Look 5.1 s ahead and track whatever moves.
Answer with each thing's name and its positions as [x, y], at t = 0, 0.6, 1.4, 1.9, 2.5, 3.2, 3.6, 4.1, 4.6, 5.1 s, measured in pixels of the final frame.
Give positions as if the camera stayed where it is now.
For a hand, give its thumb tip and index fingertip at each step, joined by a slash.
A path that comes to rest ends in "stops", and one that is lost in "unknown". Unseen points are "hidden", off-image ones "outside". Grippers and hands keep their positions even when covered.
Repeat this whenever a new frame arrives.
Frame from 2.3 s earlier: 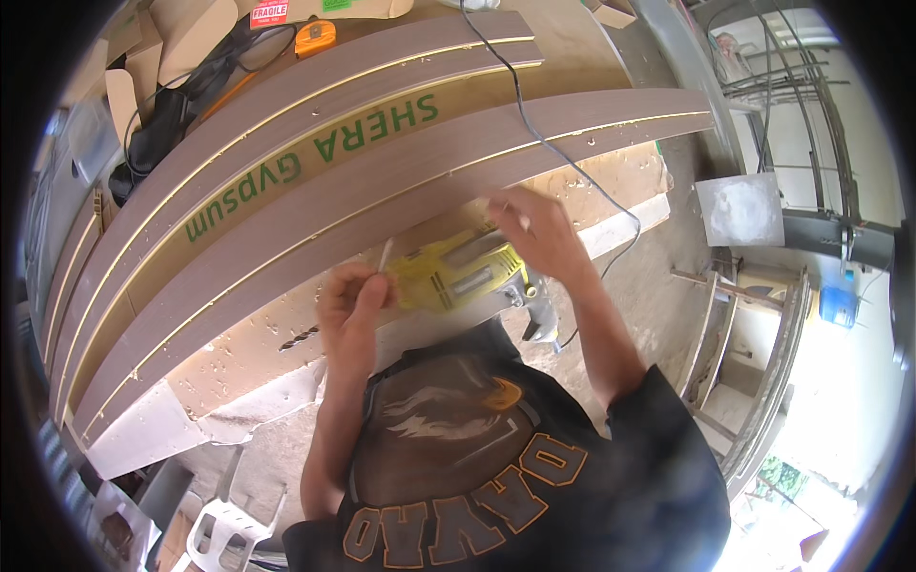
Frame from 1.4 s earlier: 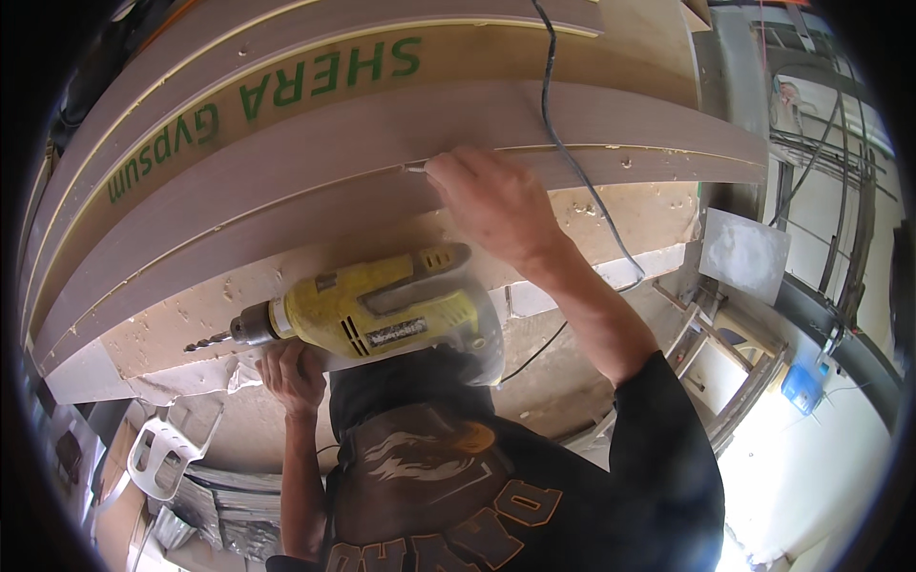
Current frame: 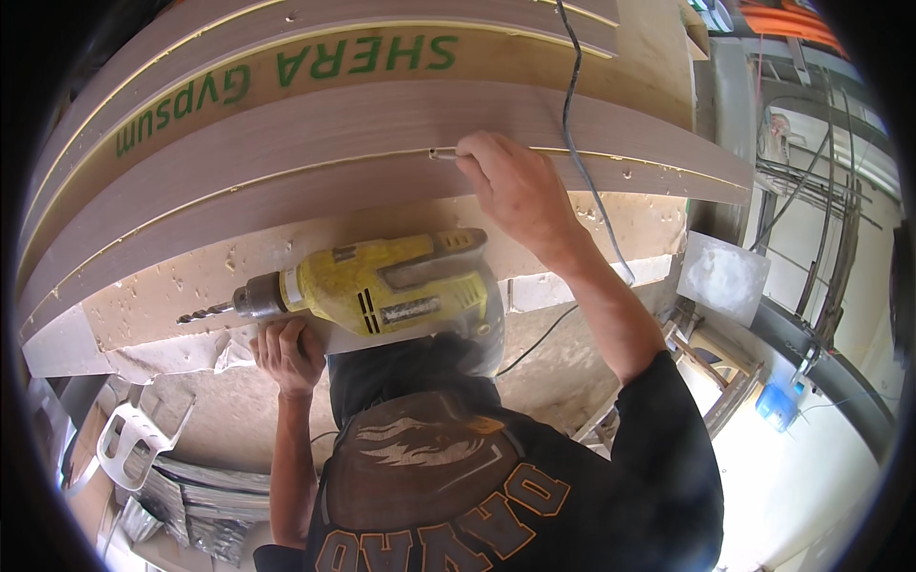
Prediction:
small thin metal pin: [447, 156] [445, 154] [444, 154] [447, 156] [516, 172] [442, 181] [444, 90] [445, 46] hidden hidden
left hand: [302, 323]/[300, 318] [306, 324]/[302, 319] [305, 325]/[302, 318] [308, 328]/[303, 319] [304, 319]/[300, 310] [298, 316]/[295, 310] [360, 344]/[351, 328] outside [143, 241]/[122, 170] [162, 222]/[144, 157]
right hand: [465, 162]/[470, 154] [457, 157]/[469, 159] [456, 162]/[469, 161] [461, 167]/[464, 167] [524, 186]/[527, 177] [469, 187]/[460, 178] [468, 94]/[461, 84] [454, 53]/[452, 42] [484, 254]/[501, 245] [454, 300]/[492, 288]

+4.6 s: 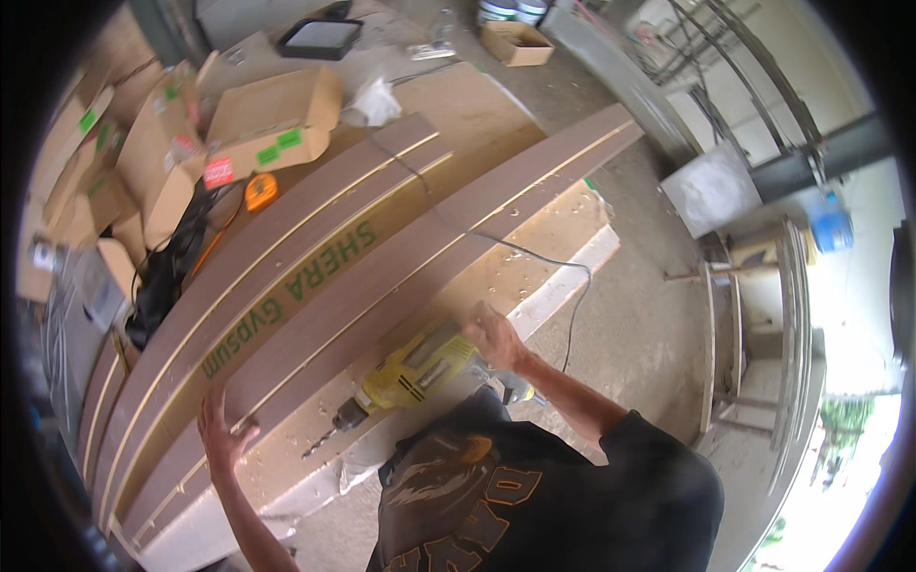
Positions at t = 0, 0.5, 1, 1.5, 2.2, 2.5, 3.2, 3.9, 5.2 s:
yellow electric drill: [411, 372] [411, 372] [411, 372] [411, 372] [456, 404] [459, 399] [394, 370] [367, 364] [358, 367]
left hand: [250, 430]/[216, 388] [260, 414]/[227, 377] [337, 336]/[302, 298] [408, 425]/[407, 417] [377, 438]/[394, 387] [391, 403]/[440, 368] [356, 382]/[415, 362] [348, 400]/[406, 358] [341, 426]/[430, 363]
right hand: [461, 329]/[473, 318] [468, 368]/[491, 347] [473, 360]/[492, 342] [469, 311]/[473, 282] [592, 421]/[583, 358] [600, 458]/[614, 396] [557, 464]/[564, 389] [524, 468]/[533, 392] [486, 492]/[513, 418]

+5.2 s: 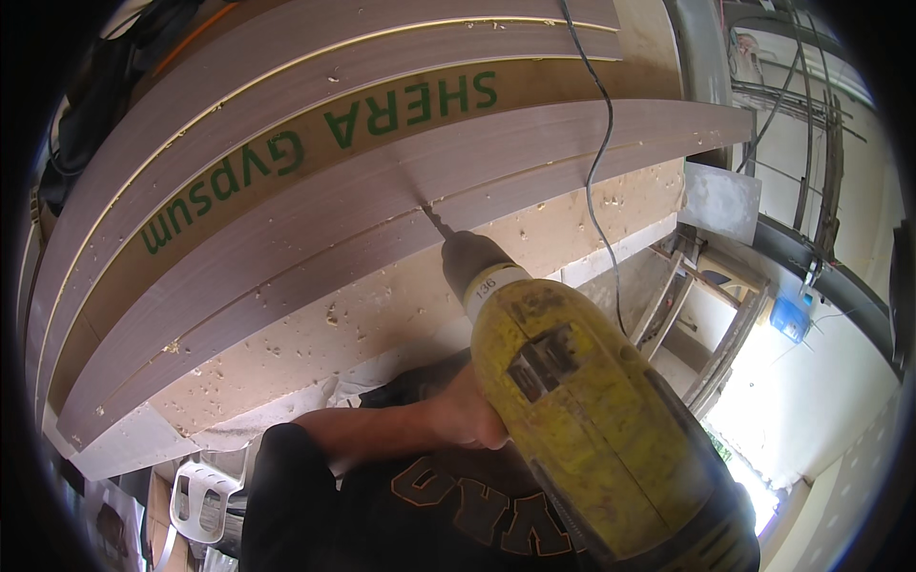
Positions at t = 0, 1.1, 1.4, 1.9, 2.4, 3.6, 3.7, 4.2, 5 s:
right hand: [678, 530]/[712, 478] [677, 530]/[698, 488] [683, 526]/[709, 488] [689, 530]/[713, 480] [687, 527]/[711, 482] [692, 524]/[717, 479] stops

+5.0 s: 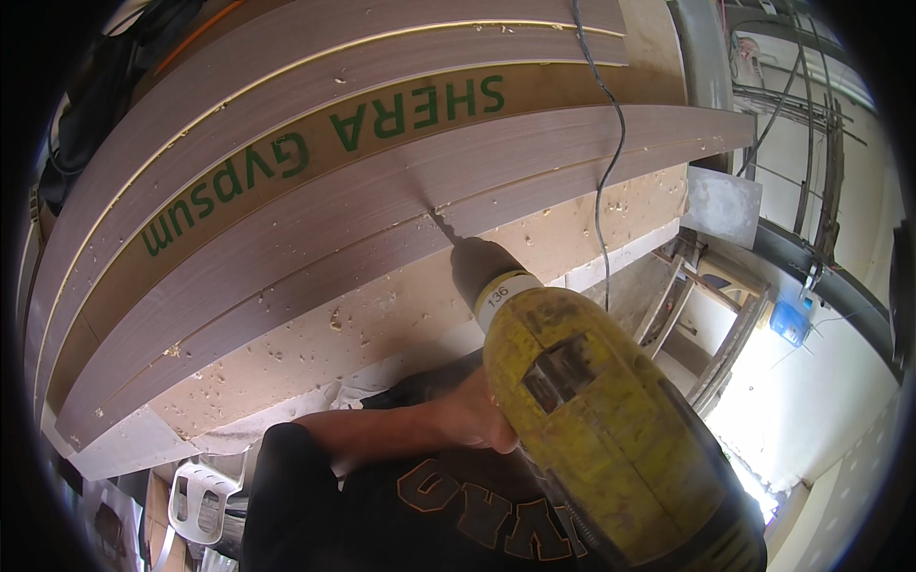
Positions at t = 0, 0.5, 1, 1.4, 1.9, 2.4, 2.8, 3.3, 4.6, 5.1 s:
yellow electric drill: [565, 380] [562, 383] [563, 383] [568, 380] [621, 433] [599, 416] [588, 395] [581, 375] [565, 374] [560, 373]
left hand: [480, 434]/[582, 342] [485, 433]/[583, 344] [484, 445]/[584, 342] [500, 401]/[572, 348] [544, 510]/[619, 404] [555, 490]/[590, 392] [547, 482]/[584, 365] [532, 456]/[568, 342] [519, 439]/[573, 342] [487, 436]/[578, 350]
right hand: [700, 530]/[726, 486] [703, 534]/[729, 492] [703, 529]/[731, 488] [703, 529]/[731, 489] [700, 527]/[724, 495] [691, 527]/[711, 503] [690, 525]/[712, 500] [692, 523]/[715, 494] [673, 511]/[718, 452] [672, 511]/[727, 447]

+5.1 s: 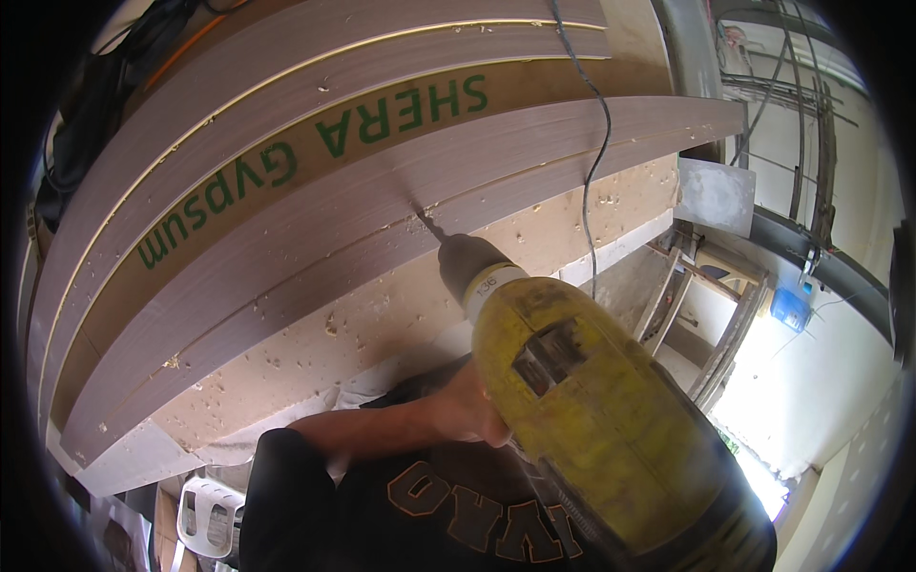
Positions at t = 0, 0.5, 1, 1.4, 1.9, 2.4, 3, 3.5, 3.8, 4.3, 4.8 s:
yellow electric drill: [554, 368] [548, 370] [550, 369] [559, 363] [592, 380] [498, 367] [428, 336] [408, 313] stops
small thin metal pin: hidden hidden hidden hidden hidden hidden hidden [563, 185] [566, 196] [423, 162] [482, 152]
left hand: [482, 434]/[572, 344] [496, 441]/[566, 344] [497, 394]/[565, 349] [502, 438]/[566, 345] [537, 456]/[577, 372] [468, 412]/[467, 340] [403, 378]/[384, 328] [379, 338]/[374, 307] [388, 349]/[372, 329] stops
right hand: [676, 503]/[730, 435] [676, 504]/[736, 432] [672, 506]/[742, 430] [674, 507]/[749, 427] [683, 512]/[757, 439] [617, 365]/[571, 323] [559, 189]/[563, 179] [580, 187]/[583, 181] [564, 217]/[562, 211] [424, 194]/[431, 184] [485, 170]/[477, 146]

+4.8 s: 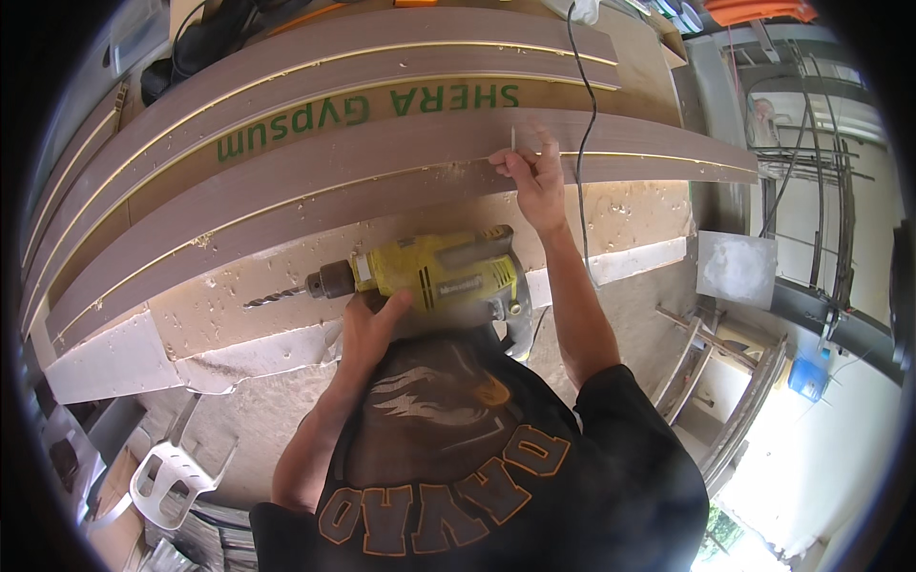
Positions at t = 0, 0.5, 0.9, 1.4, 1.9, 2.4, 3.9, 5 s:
yellow electric drill: [429, 272] [431, 270] [432, 271] [432, 271] [433, 270] [435, 272] [415, 311] [427, 281]
small thin metal pin: [512, 139] [454, 186] [494, 166] [469, 164] [458, 163] [464, 161] [543, 229] [483, 205]
left hand: [406, 292]/[394, 279] [408, 292]/[396, 280] [406, 293]/[396, 280] [407, 294]/[395, 280] [409, 294]/[397, 281] [411, 296]/[399, 285] [387, 331]/[371, 325] [401, 310]/[395, 300]
right hand: [514, 152]/[509, 134] [476, 179]/[463, 171] [488, 172]/[489, 162] [471, 169]/[475, 158] [465, 165]/[468, 160] [465, 164]/[465, 155] [533, 230]/[526, 218] [494, 212]/[496, 203]

